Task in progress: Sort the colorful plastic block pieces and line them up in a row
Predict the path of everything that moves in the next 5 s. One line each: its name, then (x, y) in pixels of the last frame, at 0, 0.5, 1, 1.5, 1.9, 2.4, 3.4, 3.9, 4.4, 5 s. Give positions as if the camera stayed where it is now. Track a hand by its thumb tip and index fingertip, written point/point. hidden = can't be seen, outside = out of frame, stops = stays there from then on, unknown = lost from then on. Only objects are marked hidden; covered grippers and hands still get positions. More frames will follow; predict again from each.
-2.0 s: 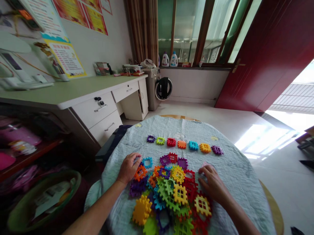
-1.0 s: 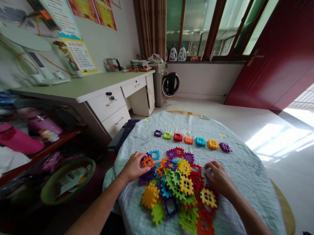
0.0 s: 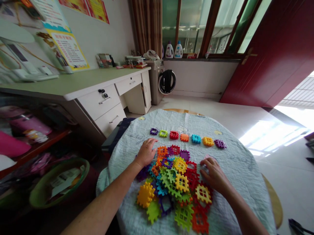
orange plastic block piece: (162, 151) (162, 151) (162, 151) (161, 151) (183, 134) (184, 136) stops
dark purple plastic block piece: hidden (143, 156) (143, 156) (143, 156) (143, 156) (143, 156) (143, 156) (142, 154) (140, 152) (144, 143)
left hand: (154, 149)/(158, 143) (147, 148)/(148, 147) (142, 145)/(144, 144) (142, 146)/(144, 146) (142, 146)/(143, 146) (141, 146)/(143, 146) (139, 143)/(143, 144) (142, 158)/(142, 152) (139, 153)/(143, 152) (145, 147)/(146, 139)
right hand: (202, 169)/(200, 166) (203, 165)/(201, 165) (193, 163)/(191, 162) (160, 154)/(160, 150) (181, 139)/(181, 131) (184, 140)/(183, 136) (201, 162)/(200, 157) stops

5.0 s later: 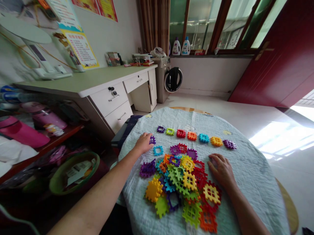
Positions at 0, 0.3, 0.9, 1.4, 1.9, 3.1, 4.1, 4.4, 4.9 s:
dark purple plastic block piece: (152, 140) (151, 138) (151, 138) (151, 138) (151, 138) (152, 140) (163, 129) stops
dark purple plastic block piece: hidden hidden (167, 144) (164, 143) (151, 140) (152, 140) (162, 128) stops
left hand: (152, 144)/(153, 136) (165, 153)/(167, 148) (164, 150)/(167, 149) (162, 147)/(164, 141) (150, 140)/(151, 135) (151, 145)/(152, 139) (158, 132)/(163, 129) (159, 132)/(164, 128) (150, 142)/(150, 134)
right hand: (209, 161)/(208, 157) (209, 161)/(208, 157) (209, 161)/(208, 157) (209, 161)/(208, 157) (209, 161)/(208, 157) (209, 161)/(208, 157) (209, 161)/(208, 158) (209, 162)/(208, 158) (204, 159)/(200, 155)

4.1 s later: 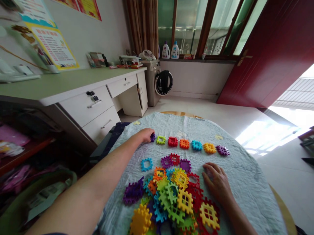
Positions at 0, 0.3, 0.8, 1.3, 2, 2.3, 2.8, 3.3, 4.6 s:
solid purple plastic block piece: (185, 164) (185, 164) (185, 164) (185, 165) (206, 164) (204, 172) (204, 172) (205, 172) hidden
purple plastic block piece: (166, 161) (166, 161) (166, 161) (166, 161) (166, 161) (166, 161) (166, 161) (168, 162) (191, 161)
left hand: (148, 141)/(153, 138) (148, 141)/(154, 136) (138, 154)/(138, 145) (137, 159)/(138, 154) stops
right hand: (204, 172)/(202, 167) (204, 173)/(203, 167) (198, 171)/(194, 165) (193, 178)/(188, 174) (209, 167)/(207, 168) (207, 180)/(202, 172) (191, 170)/(187, 164) (178, 163)/(172, 159) (190, 163)/(191, 157)

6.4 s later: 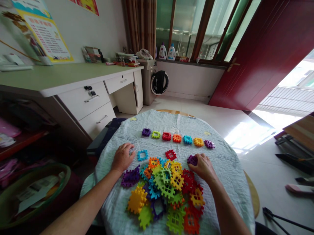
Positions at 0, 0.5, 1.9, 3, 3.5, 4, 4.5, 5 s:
solid purple plastic block piece: (192, 161) (210, 145) stops
purple plastic block piece: (192, 159) (211, 144) stops
red plastic block piece: (188, 176) (188, 176) (188, 176) (188, 176) (188, 176) (187, 174) (194, 159) (194, 159)
right hand: (191, 164)/(194, 160) (209, 150)/(210, 144) (213, 149)/(206, 142) (212, 149)/(207, 142) (207, 161)/(204, 151) (190, 182)/(192, 183) (196, 160)/(198, 162) (197, 167)/(191, 164)

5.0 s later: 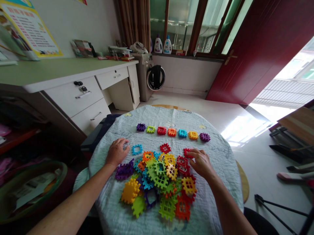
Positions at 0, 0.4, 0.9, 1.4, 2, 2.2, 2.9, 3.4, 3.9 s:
red plastic block piece: (188, 152) (188, 152) (188, 152) (188, 152) (189, 153) (189, 153) (189, 154) (184, 148) (161, 129)
red plastic block piece: (183, 162) (183, 162) (183, 161) (191, 157) (192, 156) (190, 152) (189, 153) (184, 147) (161, 127)
right hand: (191, 159)/(185, 157) (181, 166)/(180, 165) (182, 163)/(183, 165) (193, 155)/(191, 153) (191, 160)/(191, 153) (192, 157)/(189, 149) (191, 158)/(188, 151) (185, 151)/(183, 146) (163, 132)/(163, 127)

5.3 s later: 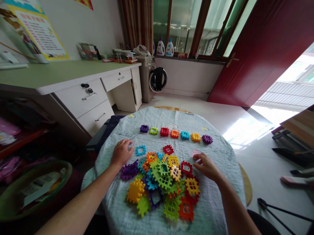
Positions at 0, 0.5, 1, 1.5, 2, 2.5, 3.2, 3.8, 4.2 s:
yellow window block piece: (176, 173) (176, 171) (175, 170) (177, 163) (180, 161) stops
solid yellow plastic block piece: (135, 191) (135, 191) (135, 191) (135, 191) (135, 191) (139, 190) (141, 178) (135, 168) (135, 169)
green window block piece: (172, 208) (172, 208) (172, 208) (172, 208) (172, 208) (170, 209) (169, 190) (168, 184) (168, 181)
left hand: (132, 147)/(133, 144) (132, 147)/(133, 144) (132, 147)/(133, 144) (132, 147)/(133, 144) (137, 170)/(138, 158) (143, 214)/(146, 176) (145, 187)/(145, 171) (134, 167)/(136, 161) (136, 180)/(138, 167)
right hand: (195, 164)/(193, 160) (179, 176)/(174, 163) (177, 171)/(172, 161) (175, 167)/(171, 160) (179, 163)/(175, 158) (168, 212)/(160, 173) (166, 190)/(161, 168) (165, 185)/(158, 175) (164, 185)/(160, 173)

